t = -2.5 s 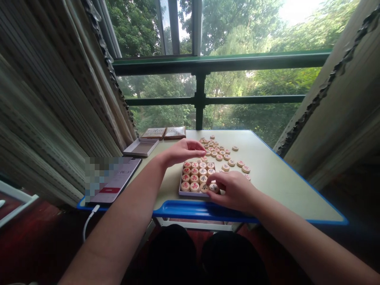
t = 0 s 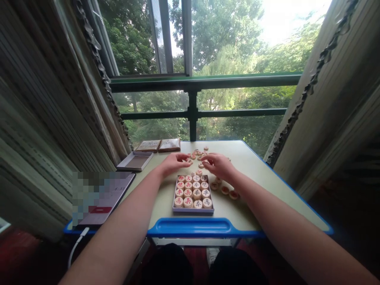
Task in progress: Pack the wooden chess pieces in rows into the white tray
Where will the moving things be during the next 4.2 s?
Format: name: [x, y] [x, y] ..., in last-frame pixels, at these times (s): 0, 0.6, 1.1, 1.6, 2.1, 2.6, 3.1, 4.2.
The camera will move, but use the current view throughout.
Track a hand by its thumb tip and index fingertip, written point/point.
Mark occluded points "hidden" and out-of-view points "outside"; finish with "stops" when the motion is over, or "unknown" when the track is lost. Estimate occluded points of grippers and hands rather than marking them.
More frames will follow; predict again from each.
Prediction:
round wooden chess piece: [202, 162] [196, 160] [197, 163] [195, 163] [196, 163] [204, 181] [208, 198] [206, 199]
left hand: [192, 165]/[192, 157] [196, 167]/[197, 165] [195, 167]/[197, 163] [194, 171]/[196, 162] [195, 169]/[195, 161] [191, 156]/[188, 159] [192, 157]/[189, 160] [191, 159]/[186, 164]
right hand: [203, 162]/[200, 160] [198, 165]/[195, 162] [198, 165]/[198, 162] [196, 168]/[196, 163] [197, 167]/[196, 162] [203, 187]/[205, 182] [200, 206]/[201, 199] [201, 215]/[198, 210]

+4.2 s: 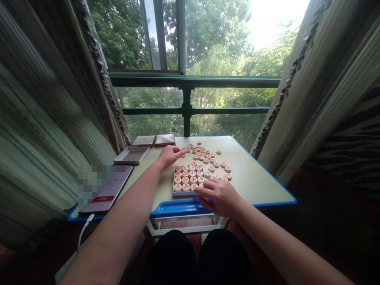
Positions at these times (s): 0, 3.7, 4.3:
printed chess box lid: [164, 140] [169, 137] [185, 144]
left hand: [189, 150]/[183, 155] [162, 141]/[160, 139] [173, 151]/[172, 147]

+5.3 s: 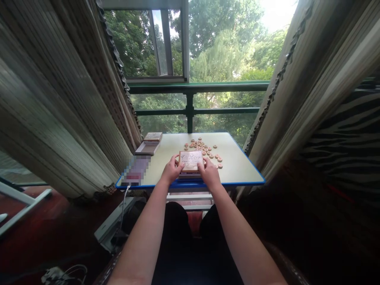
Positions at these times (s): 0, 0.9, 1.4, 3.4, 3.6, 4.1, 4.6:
printed chess box lid: [191, 161] [190, 164] [191, 164] [191, 162] [194, 159] [215, 154] [223, 140]
left hand: [183, 163]/[180, 154] [183, 164]/[179, 158] [182, 166]/[180, 157] [186, 159]/[187, 161] [189, 156]/[189, 158] [208, 156]/[209, 153] [217, 141]/[218, 141]

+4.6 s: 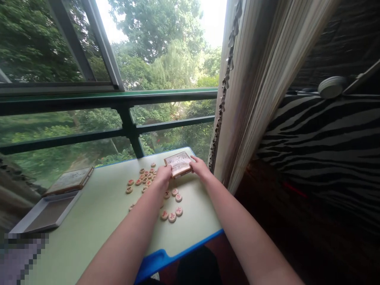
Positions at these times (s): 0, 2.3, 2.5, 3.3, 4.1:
printed chess box lid: [179, 164] [183, 155] [182, 155] stops
pile of loose wooden chess pieces: [148, 180] [148, 180] [148, 180] [148, 180] [138, 184]
left hand: [173, 166]/[174, 165] [177, 157]/[175, 156] [178, 155]/[175, 154] [123, 164]/[130, 163] [130, 182]/[133, 177]
right hand: [190, 164]/[189, 156] [194, 157]/[193, 155] [195, 159]/[193, 154] [168, 176]/[174, 167] [137, 193]/[148, 177]

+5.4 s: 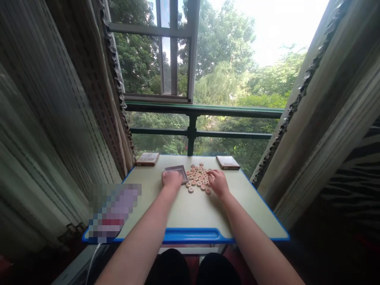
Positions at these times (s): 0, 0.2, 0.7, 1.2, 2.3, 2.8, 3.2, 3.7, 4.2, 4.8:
empty white tray: [177, 173] [175, 175] [176, 174] [180, 177] [182, 196] [188, 202] [195, 208] [198, 206] stops
left hand: [182, 174]/[179, 177] [189, 173]/[188, 168] [193, 176]/[193, 176] [183, 169]/[182, 163] [186, 181]/[180, 184] [187, 187]/[185, 183] [182, 195]/[182, 195] [194, 184]/[188, 182] [195, 176]/[193, 176] [195, 180]/[193, 178]
right hand: [209, 174]/[205, 173] [209, 174]/[206, 175] [203, 185]/[199, 183] [195, 193]/[191, 182] [204, 183]/[201, 181] [217, 173]/[215, 172] [213, 178]/[209, 178] [211, 177]/[208, 176] [216, 175]/[214, 175] [212, 177]/[207, 177]

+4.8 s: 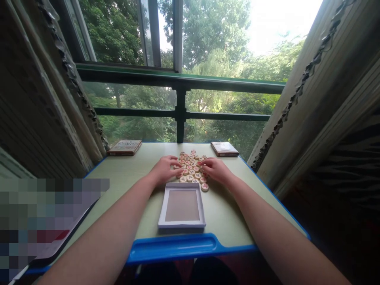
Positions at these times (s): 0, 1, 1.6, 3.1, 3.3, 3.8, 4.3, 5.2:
left hand: [183, 169]/[181, 167] [184, 170]/[185, 168] [192, 174]/[191, 177] [177, 152]/[181, 161] [175, 153]/[179, 160] [175, 154]/[177, 159] [178, 163]/[179, 165] [176, 165]/[177, 164]
right hand: [204, 166]/[199, 166] [203, 173]/[199, 175] [205, 188]/[207, 181] [207, 163]/[205, 159] [209, 165]/[206, 164] [206, 165]/[203, 165] [214, 165]/[210, 166] [205, 182]/[202, 180]

